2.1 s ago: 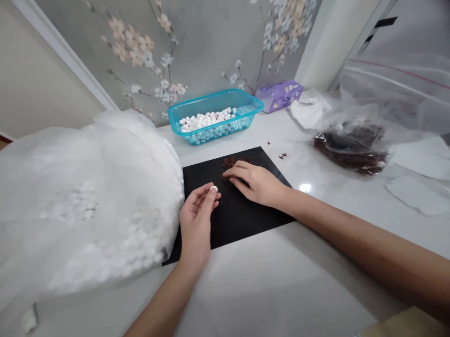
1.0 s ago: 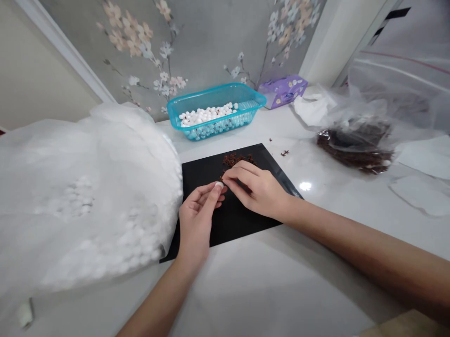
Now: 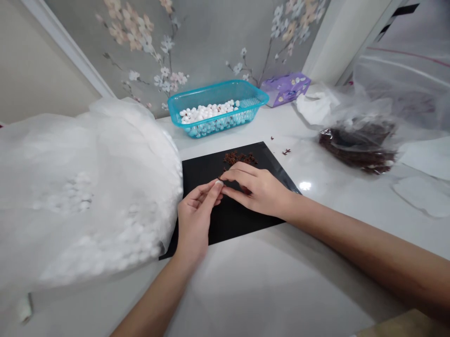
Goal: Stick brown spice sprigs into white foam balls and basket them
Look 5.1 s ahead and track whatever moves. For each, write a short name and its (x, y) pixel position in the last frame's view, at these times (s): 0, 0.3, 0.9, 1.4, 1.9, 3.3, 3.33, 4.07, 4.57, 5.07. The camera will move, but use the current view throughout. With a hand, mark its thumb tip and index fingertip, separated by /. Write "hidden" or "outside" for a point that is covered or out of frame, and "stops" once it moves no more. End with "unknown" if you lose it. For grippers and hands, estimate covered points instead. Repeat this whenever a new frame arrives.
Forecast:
white foam ball: hidden hidden hidden hidden (248, 179) (211, 181) (211, 181) (214, 180) (215, 180) (217, 182)
right hand: (226, 190)/(221, 184) (225, 189)/(220, 186) (187, 208)/(188, 199) (157, 196)/(156, 195) (251, 183)/(249, 178) (225, 174)/(223, 177) (225, 174)/(223, 177) (220, 179)/(223, 182) (220, 180)/(225, 182) (220, 183)/(227, 177)

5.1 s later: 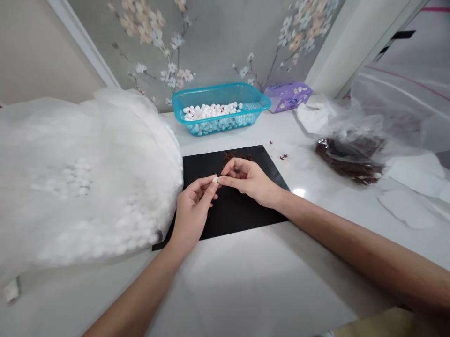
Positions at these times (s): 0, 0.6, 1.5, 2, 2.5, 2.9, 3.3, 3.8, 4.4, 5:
white foam ball: (215, 180) (221, 185) (228, 192) stops
white foam ball: hidden hidden (231, 165) (214, 179) (213, 182) (214, 181) (217, 183) (217, 182) (219, 181) (221, 183)
brown spice sprig: hidden hidden hidden hidden (233, 173) (228, 175) (224, 183) (229, 175) (227, 178) (225, 181)
left hand: (218, 183)/(219, 178) (211, 190)/(211, 185) (217, 189)/(217, 179) (215, 181)/(213, 182) (217, 182)/(212, 183) (217, 182)/(214, 178) (220, 183)/(220, 180) (220, 183)/(219, 180) (221, 184)/(222, 179) (224, 186)/(224, 180)
right hand: (218, 181)/(225, 176) (153, 188)/(144, 191) (229, 165)/(228, 162) (232, 178)/(223, 168) (237, 174)/(235, 174) (229, 175)/(232, 178) (226, 181)/(229, 182) (232, 172)/(235, 175) (229, 177)/(233, 184) (229, 180)/(231, 186)

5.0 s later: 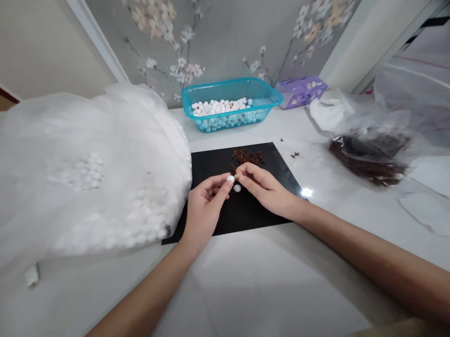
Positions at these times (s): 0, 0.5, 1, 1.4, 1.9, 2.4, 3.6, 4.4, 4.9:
white foam ball: (231, 179) (231, 180) (227, 177) (226, 178) (225, 177) (231, 178) hidden (224, 190) (236, 185)
white foam ball: hidden hidden hidden hidden hidden hidden hidden (250, 177) (252, 190)
left hand: (234, 182)/(233, 176) (234, 183)/(233, 178) (231, 179)/(229, 176) (230, 180)/(228, 176) (229, 180)/(227, 177) (230, 178)/(233, 181) (232, 193)/(231, 203) (223, 181)/(224, 179) (238, 188)/(236, 190)
right hand: (239, 176)/(241, 183) (237, 177)/(239, 183) (237, 175)/(239, 178) (237, 186)/(232, 180) (240, 198)/(224, 182) (236, 187)/(235, 179) (165, 168)/(161, 174) (249, 182)/(250, 179) (248, 194)/(242, 188)

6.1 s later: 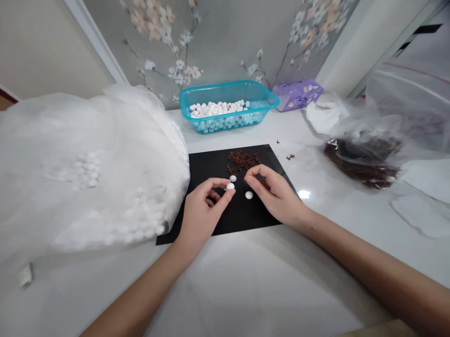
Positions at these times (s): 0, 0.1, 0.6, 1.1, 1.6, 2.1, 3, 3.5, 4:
white foam ball: (230, 186) (230, 186) (235, 191) (236, 193) (234, 190) (240, 191) (244, 195) (219, 182) hidden
brown spice sprig: (245, 179) (242, 183) (240, 190) (240, 191) (239, 189) (244, 188) hidden hidden hidden
left hand: (232, 191)/(231, 187) (233, 191)/(230, 185) (240, 196)/(234, 194) (241, 199)/(236, 198) (240, 195)/(234, 193) (241, 199)/(240, 193) (244, 201)/(243, 197) (224, 187)/(219, 185) unknown
right hand: (247, 178)/(246, 184) (246, 180)/(245, 187) (243, 186)/(243, 192) (243, 188)/(246, 193) (243, 185)/(242, 191) (244, 189)/(245, 202) (246, 193)/(249, 204) (248, 185)/(246, 207) (157, 173)/(151, 181)

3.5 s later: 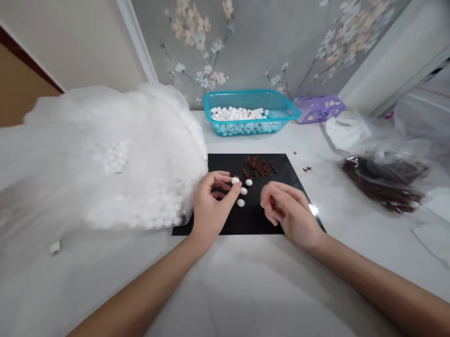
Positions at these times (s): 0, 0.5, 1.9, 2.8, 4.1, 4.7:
white foam ball: hidden hidden (251, 189) (241, 180) (249, 187) (247, 189)
right hand: (266, 186)/(261, 208) (177, 166)/(170, 173) (259, 193)/(251, 188) (257, 179)/(257, 182) (254, 189)/(253, 184) (254, 190)/(252, 192)

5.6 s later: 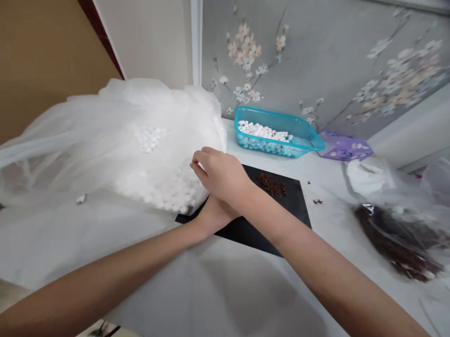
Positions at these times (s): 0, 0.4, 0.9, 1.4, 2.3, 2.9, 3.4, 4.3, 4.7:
white foam ball: hidden hidden (245, 195) (245, 193) (255, 200) (265, 207) (266, 209) (264, 206) (267, 211)
right hand: (197, 164)/(197, 169) (197, 152)/(198, 153) (284, 199)/(283, 199) unknown

